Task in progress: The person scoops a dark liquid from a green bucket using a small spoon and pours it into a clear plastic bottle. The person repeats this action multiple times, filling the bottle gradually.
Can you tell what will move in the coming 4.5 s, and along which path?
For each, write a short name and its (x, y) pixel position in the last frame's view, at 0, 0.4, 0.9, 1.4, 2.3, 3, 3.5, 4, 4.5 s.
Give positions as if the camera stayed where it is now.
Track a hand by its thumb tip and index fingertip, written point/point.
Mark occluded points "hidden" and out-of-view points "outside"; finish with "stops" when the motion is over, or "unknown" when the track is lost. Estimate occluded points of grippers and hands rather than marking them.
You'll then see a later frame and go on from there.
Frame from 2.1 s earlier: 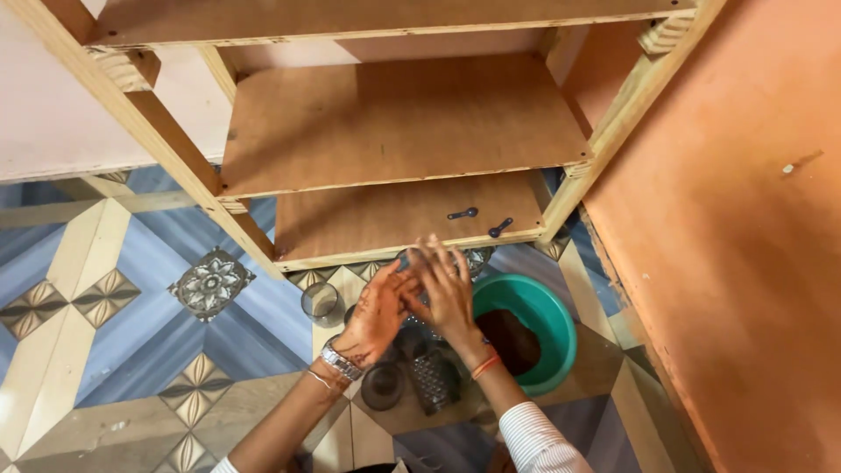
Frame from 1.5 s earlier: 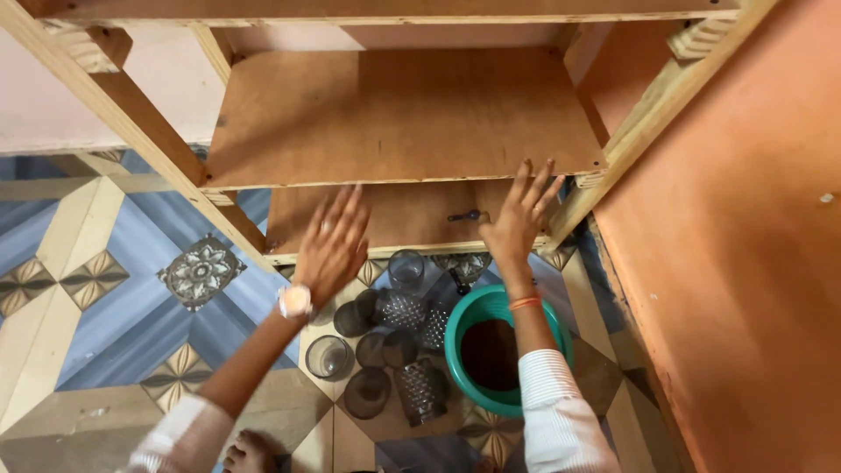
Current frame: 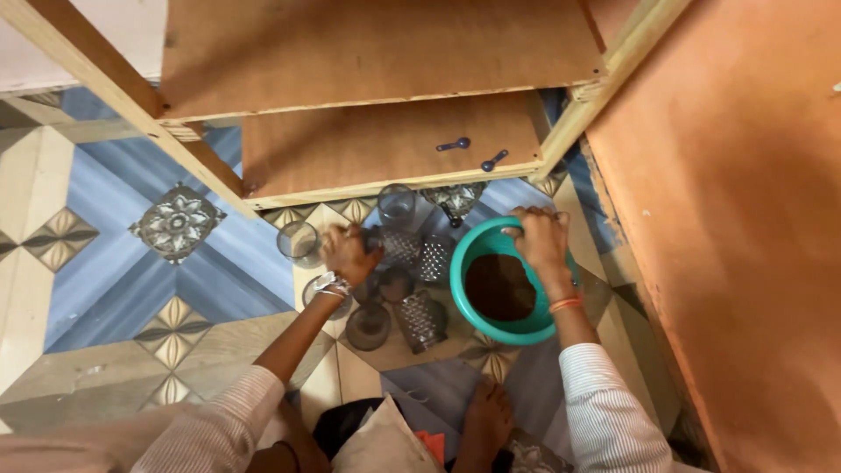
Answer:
green plastic bucket: (510, 281) (528, 278) (500, 221) (503, 221) (514, 223) stops
clear textured plastic jar: (397, 247) (405, 252) (376, 241) (398, 198) (401, 164) (446, 184) (442, 194) (474, 216) (471, 209)
small dark blue measuring spoon: (455, 145) (455, 145) (455, 145) (455, 145) hidden hidden hidden (532, 223) (513, 215)
left hand: (381, 248)/(361, 218) (401, 264)/(385, 255) (390, 241)/(377, 234) (407, 221)/(400, 212) (414, 200)/(403, 187) (453, 215)/(439, 206) (455, 214)/(424, 191) (484, 245)/(442, 197) (476, 254)/(442, 187)
right hand: (503, 231)/(513, 214) (546, 228)/(565, 216) (550, 228)/(554, 232) (493, 161)/(499, 148) (415, 166)/(417, 164) (420, 180)/(412, 157) (513, 166)/(498, 156) (527, 225)/(523, 218) (517, 215)/(512, 210)

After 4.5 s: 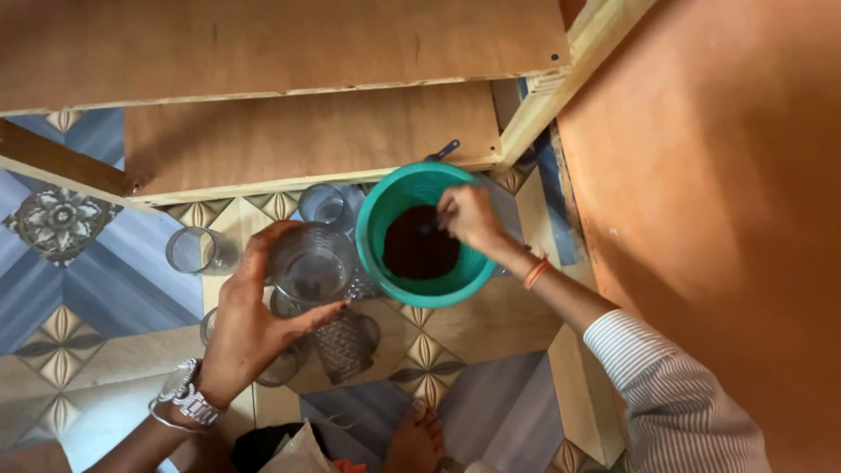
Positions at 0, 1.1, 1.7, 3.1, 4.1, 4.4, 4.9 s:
clear textured plastic jar: (311, 267) (300, 263) (317, 253) (300, 280) (315, 285) (314, 275) (359, 206)
small dark blue measuring spoon: (432, 226) (435, 222) (420, 243) (366, 238) (416, 211) (426, 206) (462, 182)
left hand: (343, 307)/(295, 221) (319, 303)/(299, 221) (336, 294)/(316, 211) (333, 304)/(271, 246) (336, 311)/(285, 250) (336, 295)/(279, 236) (392, 234)/(329, 173)
right hand: (447, 219)/(442, 213) (441, 225)/(441, 218) (422, 242)/(426, 237) (384, 255)/(380, 250) (428, 207)/(430, 205) (436, 207)/(440, 203) (478, 199)/(477, 193)

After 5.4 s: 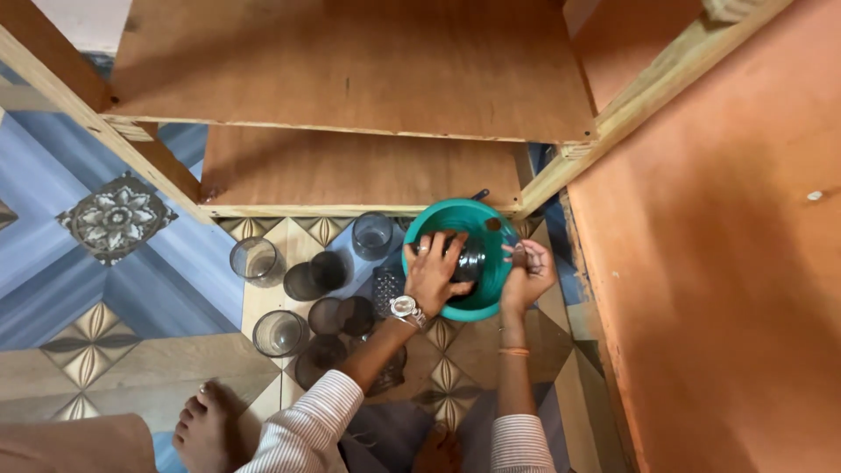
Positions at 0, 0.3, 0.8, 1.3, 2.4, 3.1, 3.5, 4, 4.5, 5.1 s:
clear textured plastic jar: (455, 264) (456, 251) (462, 244) (445, 237) (422, 267) (405, 264) (415, 267) (412, 258) (397, 257) (390, 264)
small dark blue measuring spoon: (502, 233) (502, 234) (489, 236) hidden (474, 265) (459, 247) (458, 245) (493, 261) (469, 254) (443, 268)
left hand: (472, 288)/(465, 233) (471, 275)/(458, 223) (475, 267)/(447, 222) (466, 253)/(426, 216) (437, 282)/(411, 239) (421, 288)/(388, 230) (430, 290)/(395, 232) (431, 279)/(391, 226) (416, 275)/(378, 222) (409, 292)/(371, 229)
right hand: (521, 244)/(525, 241) (520, 244)/(522, 243) (506, 245)/(509, 243) (478, 256)/(480, 247) (497, 263)/(495, 259) (489, 251)/(487, 241) (483, 248)/(485, 239) (499, 254)/(504, 248) (478, 222)/(474, 217) (458, 246)/(459, 239)

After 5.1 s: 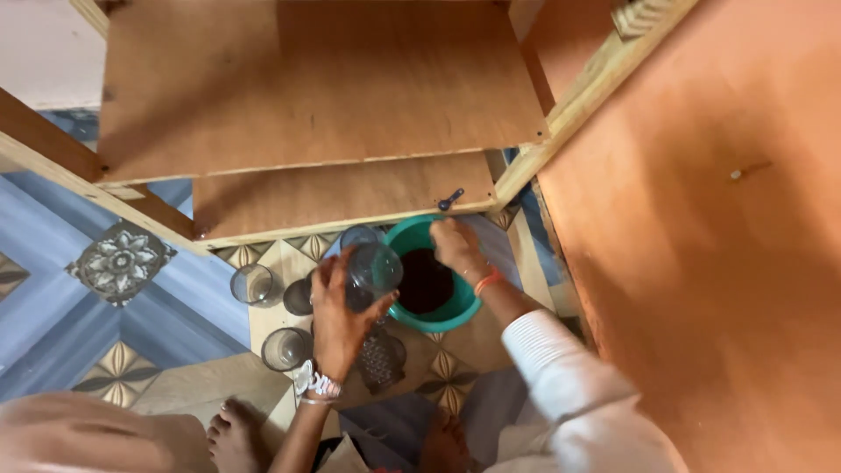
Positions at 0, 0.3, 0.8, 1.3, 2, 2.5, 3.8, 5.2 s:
clear textured plastic jar: (369, 275) (351, 279) (360, 277) (365, 277) (373, 294) (363, 289) (367, 303) (372, 302)
small dark blue measuring spoon: (427, 265) (421, 269) (419, 267) (417, 264) (433, 282) (433, 278) (446, 290) (393, 301)
left hand: (390, 296)/(348, 247) (372, 295)/(334, 249) (379, 292)/(344, 250) (385, 297)/(349, 252) (393, 316)/(355, 271) (380, 306)/(342, 267) (388, 321)/(345, 278) (389, 321)/(348, 276)
right hand: (438, 242)/(438, 236) (433, 264)/(431, 262) (429, 282)/(427, 279) (427, 271)/(426, 265) (440, 302)/(443, 297) (437, 301)/(442, 296) (452, 312)/(457, 309) (407, 314)/(408, 307)

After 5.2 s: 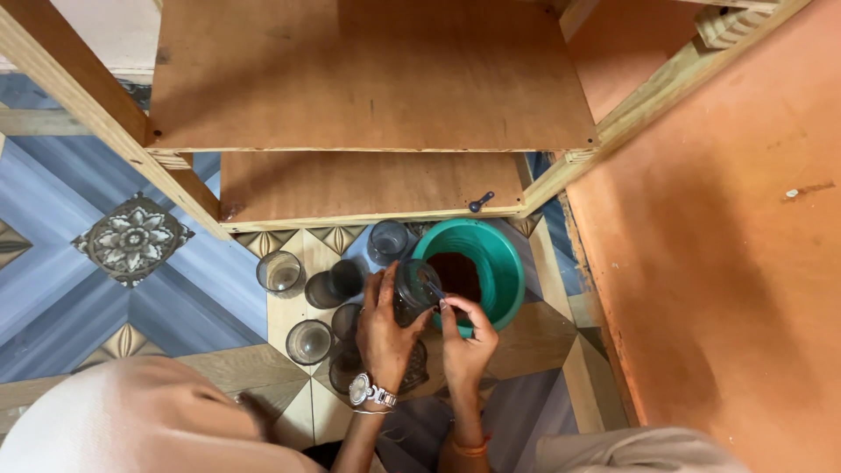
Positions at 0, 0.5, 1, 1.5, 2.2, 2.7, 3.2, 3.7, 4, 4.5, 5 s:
clear textured plastic jar: (414, 290) (417, 292) (415, 290) (412, 289) (393, 293) (393, 291) (395, 294) (406, 297) (421, 303) stops
small dark blue measuring spoon: (432, 292) (433, 291) (443, 288) (456, 284) (479, 267) (474, 268) (468, 268) (464, 305) (457, 299) (463, 296) (448, 303)
left hand: (429, 311)/(393, 261) (429, 316)/(396, 264) (431, 316)/(394, 264) (426, 311)/(389, 262) (413, 306)/(368, 266) (411, 309)/(368, 266) (413, 310)/(372, 266) (419, 320)/(394, 269) (430, 327)/(408, 272) stops
right hand: (445, 306)/(448, 299) (446, 304)/(448, 297) (457, 309)/(460, 299) (470, 306)/(473, 300) (481, 267)/(486, 260) (456, 257)/(456, 256) (482, 280)/(482, 276) (484, 330)/(484, 320) (474, 333)/(473, 321) (477, 326)/(479, 315) (463, 330)/(468, 316)

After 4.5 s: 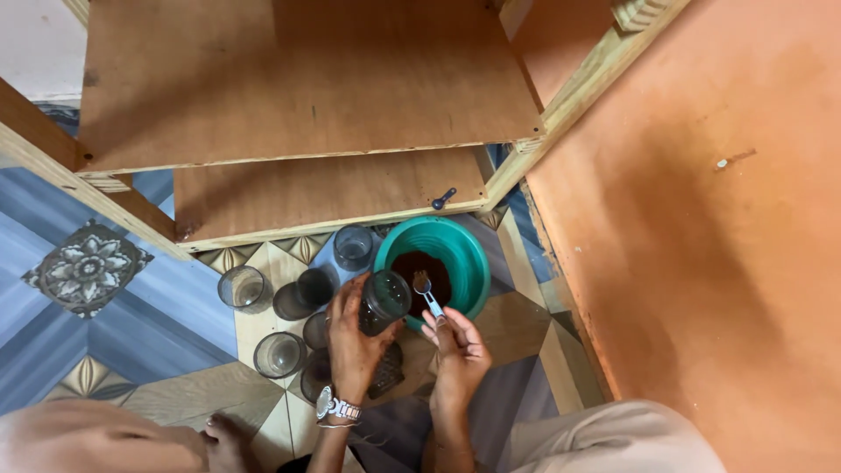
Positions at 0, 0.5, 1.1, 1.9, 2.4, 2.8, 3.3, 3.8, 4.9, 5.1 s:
clear textured plastic jar: (382, 301) (384, 298) (384, 299) (378, 297) (354, 291) (354, 290) (357, 292) (358, 294) (352, 297) (345, 293)
small dark blue measuring spoon: (427, 292) (414, 300) (410, 308) (424, 300) (428, 284) (441, 257) (428, 256) (416, 254) (406, 257) (426, 247)
left hand: (397, 323)/(368, 275) (397, 322)/(364, 272) (398, 324)/(365, 272) (395, 317)/(356, 271) (377, 305)/(332, 268) (374, 306)/(328, 266) (377, 309)/(331, 268) (378, 311)/(337, 269) (372, 313)/(327, 275) (368, 305)/(320, 272)
right hand: (443, 320)/(445, 309) (430, 326)/(435, 311) (430, 324)/(432, 312) (445, 323)/(450, 313) (427, 286)/(429, 280) (443, 252)/(443, 252) (431, 258)/(432, 254) (423, 254)/(429, 250) (421, 262)/(422, 255) (442, 262)/(447, 255)

